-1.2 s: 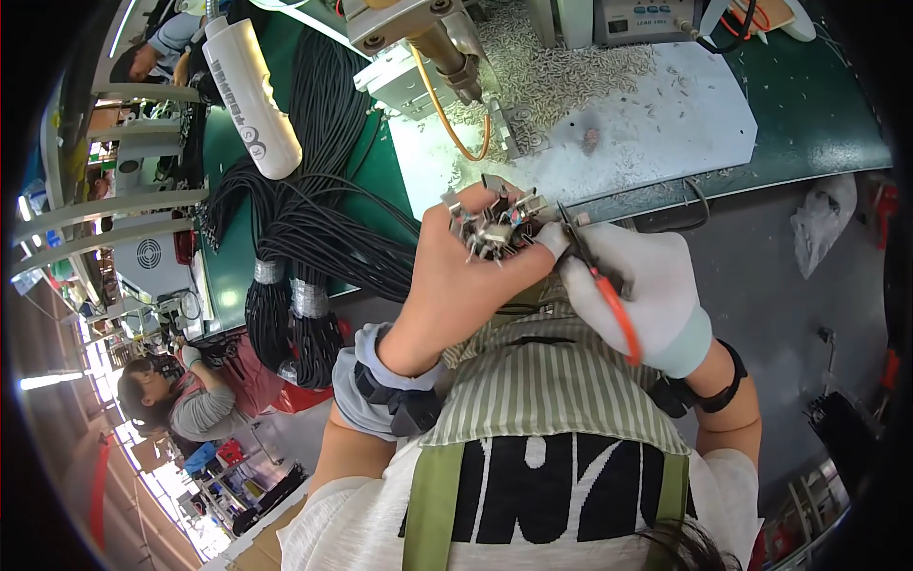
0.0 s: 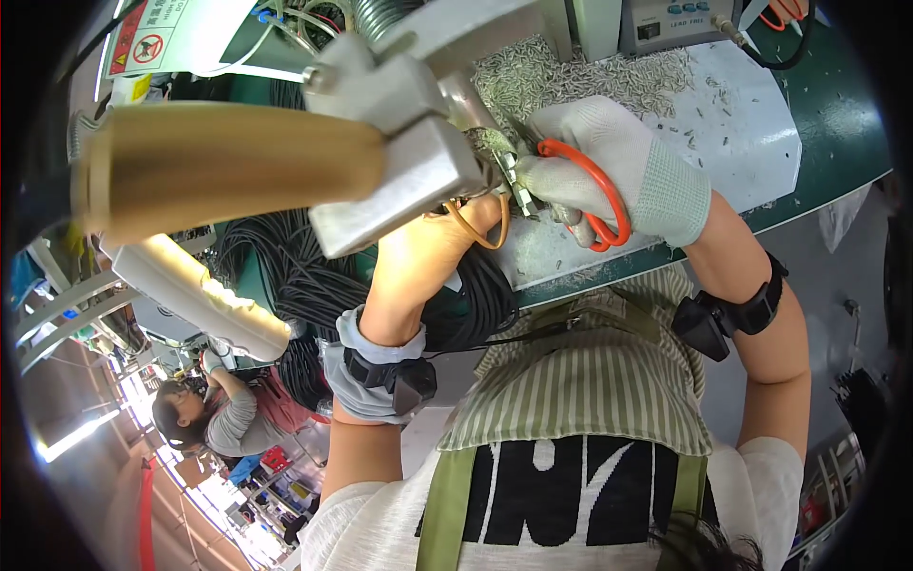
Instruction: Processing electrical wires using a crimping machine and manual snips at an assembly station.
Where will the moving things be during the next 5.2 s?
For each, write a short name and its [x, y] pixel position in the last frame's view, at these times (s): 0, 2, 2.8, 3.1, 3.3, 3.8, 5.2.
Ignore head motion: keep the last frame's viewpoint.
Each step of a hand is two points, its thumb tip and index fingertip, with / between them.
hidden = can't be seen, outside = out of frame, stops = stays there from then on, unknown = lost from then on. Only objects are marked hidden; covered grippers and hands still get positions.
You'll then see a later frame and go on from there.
orange-handled snips: [565, 154] [642, 346] [606, 375] [588, 364] [595, 365] [588, 178] [593, 165]
bunch of black cables with metal connectors: [464, 236] [500, 404] [490, 358] [494, 342] [493, 333] [446, 226] [434, 232]
left hand: [500, 196]/[488, 175] [561, 399]/[560, 346] [546, 347]/[525, 319] [557, 335]/[529, 321] [553, 327]/[525, 312] [479, 192]/[476, 189] [473, 197]/[482, 192]
right hand: [544, 196]/[551, 192] [610, 361]/[623, 371] [586, 367]/[583, 339] [592, 329]/[589, 309] [580, 343]/[587, 330] [553, 182]/[592, 200] [556, 186]/[587, 207]

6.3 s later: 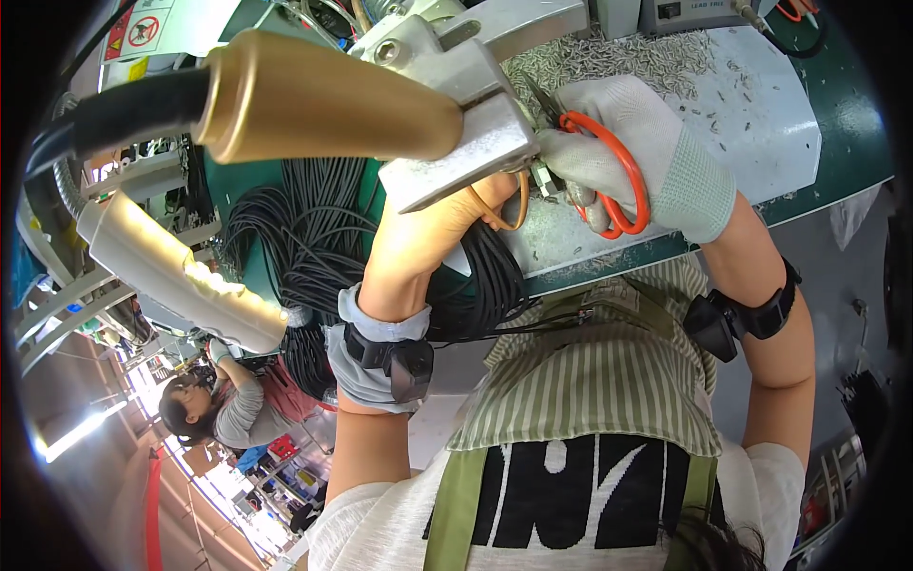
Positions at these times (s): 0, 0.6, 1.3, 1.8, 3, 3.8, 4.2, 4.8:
orange-handled snips: [581, 128] [599, 199] [658, 344] [709, 333] [661, 348] [637, 212] [583, 133] [579, 125]
bunch of black cables with metal connectors: [464, 221] [473, 251] [521, 358] [585, 371] [542, 312] [448, 227] [460, 190] [467, 200]
left hand: [508, 179]/[505, 170] [503, 228]/[513, 221] [577, 366]/[574, 334] [613, 351]/[619, 324] [614, 307]/[602, 273] [472, 196]/[466, 180] [509, 168]/[497, 154] [510, 173]/[502, 143]
right hand: [546, 158]/[574, 174] [573, 212]/[596, 222] [622, 347]/[635, 332] [686, 338]/[680, 333] [639, 335]/[655, 325] [610, 216]/[631, 225] [542, 148]/[575, 171] [551, 162]/[562, 159]

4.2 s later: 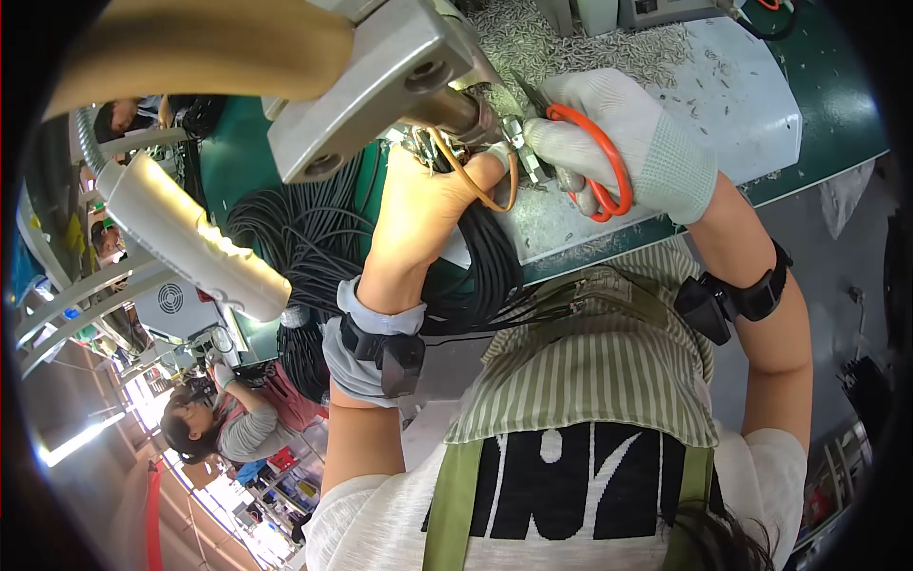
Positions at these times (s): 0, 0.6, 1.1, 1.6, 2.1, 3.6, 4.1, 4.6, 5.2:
orange-handled snips: [568, 120] [564, 114] [587, 134] [640, 283] [651, 340] [628, 322] [631, 293] [665, 307] [651, 336]
bunch of black cables with metal connectors: [454, 178] [461, 188] [446, 187] [460, 304] [475, 332] [539, 284] [524, 297] [537, 365] [524, 329]
left hand: [500, 157]/[488, 144] [501, 161]/[492, 135] [480, 171]/[484, 157] [529, 308]/[535, 282] [536, 324]/[531, 298] [574, 323]/[583, 251] [562, 336]/[565, 262] [572, 340]/[584, 313] [570, 340]/[584, 299]
right hand: [529, 135]/[562, 157] [539, 148]/[550, 147] [563, 156]/[577, 165] [596, 287]/[591, 285] [622, 357]/[613, 362] [599, 313]/[599, 281] [591, 308]/[594, 304] [635, 341]/[630, 334] [617, 336]/[620, 308]

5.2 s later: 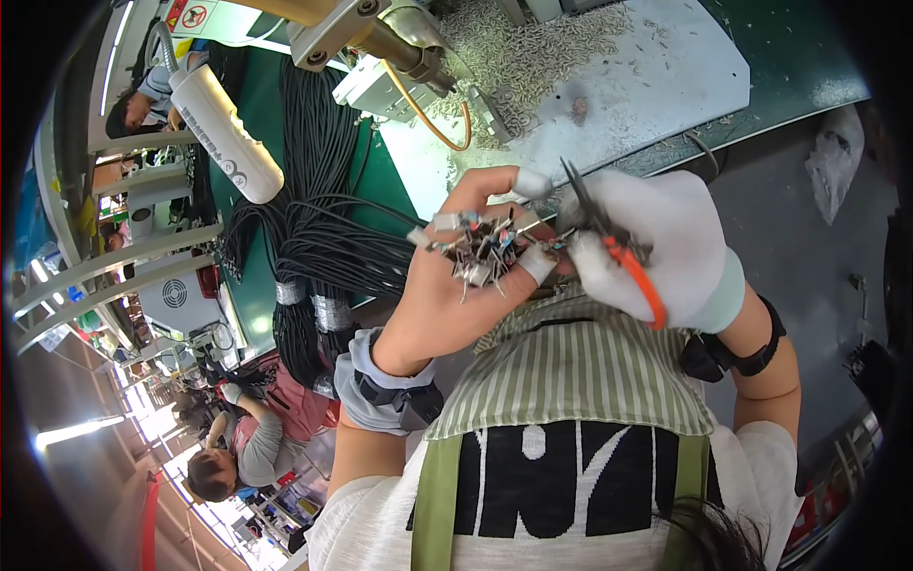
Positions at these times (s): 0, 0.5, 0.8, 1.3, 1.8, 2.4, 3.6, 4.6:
orange-handled snips: [615, 247] [594, 260] [605, 258] [588, 266] [588, 255] [567, 123] [523, 85] [571, 292]
bunch of black cables with metal connectors: [489, 248] [493, 222] [491, 238] [481, 266] [488, 237] [415, 165] [436, 144] [427, 223]
left hand: [537, 263]/[545, 219] [541, 235]/[528, 210] [538, 220]/[519, 186] [525, 235]/[507, 191] [534, 231]/[514, 214] [440, 140]/[442, 136] [473, 132]/[467, 115] [476, 222]/[469, 189]
right hand: [580, 249]/[579, 221] [607, 234]/[603, 209] [580, 255]/[598, 244] [562, 256]/[565, 234] [586, 223]/[584, 205] [542, 127]/[567, 141] [519, 132]/[506, 117] [550, 280]/[568, 259]

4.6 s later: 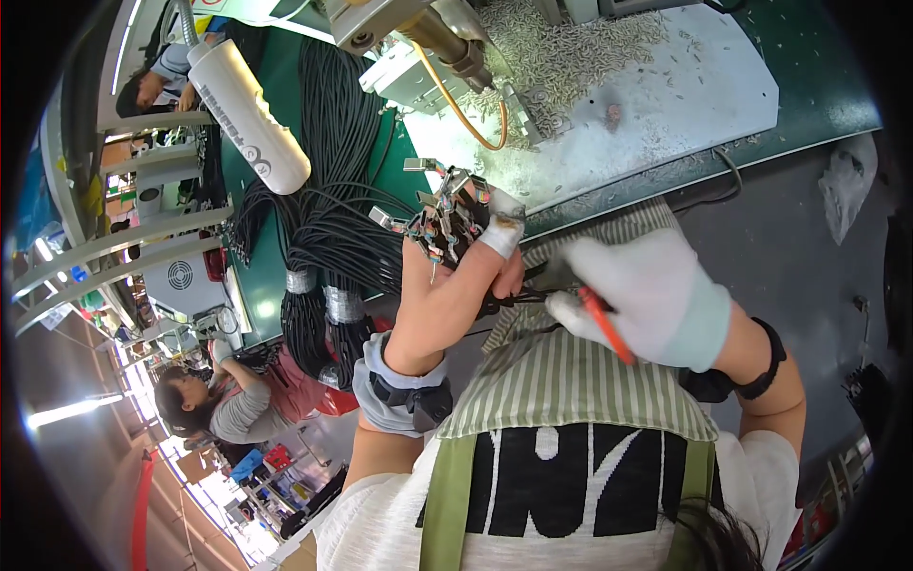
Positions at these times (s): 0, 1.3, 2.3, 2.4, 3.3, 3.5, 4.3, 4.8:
orange-handled snips: [591, 303] [629, 282] [596, 273] [596, 277] [632, 197] [589, 118] [554, 95] [549, 91]
bunch of black cables with metal connectors: [451, 226] [515, 254] [498, 249] [501, 262] [425, 192] [440, 161] [464, 146] [455, 136]
left hand: [502, 228]/[495, 193] [564, 284]/[566, 256] [541, 234]/[515, 208] [545, 234]/[518, 207] [461, 188]/[458, 187] [467, 141]/[473, 142] [503, 131]/[499, 128] [495, 135]/[496, 137]
right hand: [570, 289]/[589, 270] [595, 265]/[600, 242] [573, 260]/[586, 243] [569, 263]/[588, 250] [598, 196]/[618, 200] [562, 130]/[583, 130] [540, 142]/[537, 131] [529, 119]/[535, 120]

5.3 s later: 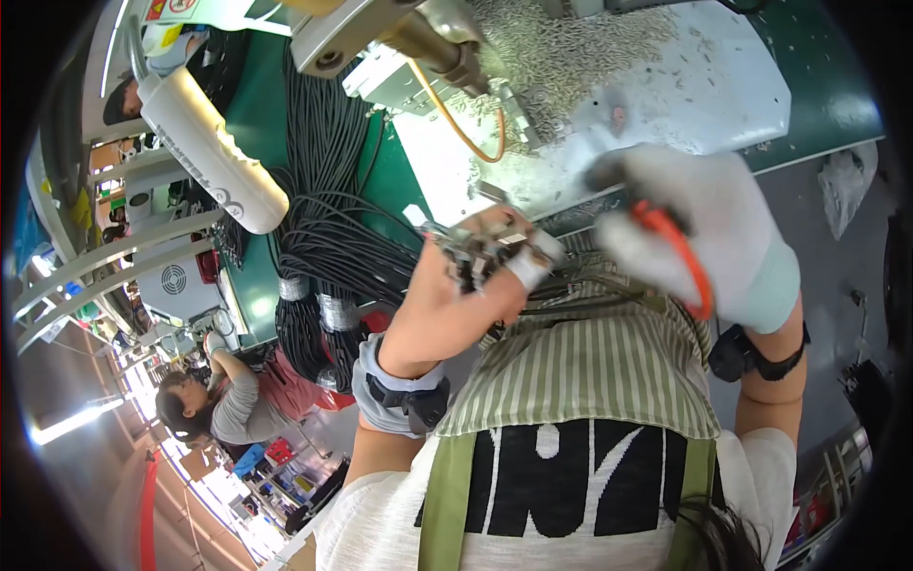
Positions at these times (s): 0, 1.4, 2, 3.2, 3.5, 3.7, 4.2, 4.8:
orange-handled snips: [651, 220] [597, 278] [583, 266] [559, 99] [562, 105] [563, 108] [579, 153] [609, 278]
bunch of black cables with metal connectors: [482, 254] [481, 250] [476, 236] [451, 157] [460, 165] [460, 175] [441, 167] [509, 281]
left hand: [516, 257]/[515, 246] [539, 243]/[518, 214] [538, 231]/[513, 211] [496, 143]/[488, 143] [497, 149]/[490, 133] [499, 147]/[476, 144] [459, 140]/[472, 144] [548, 293]/[553, 268]
right hand: [622, 223]/[631, 212] [593, 248]/[594, 224] [578, 224]/[580, 212] [533, 126]/[540, 129] [552, 141]/[539, 140] [570, 144]/[538, 129] [565, 137]/[582, 138] [615, 256]/[609, 233]

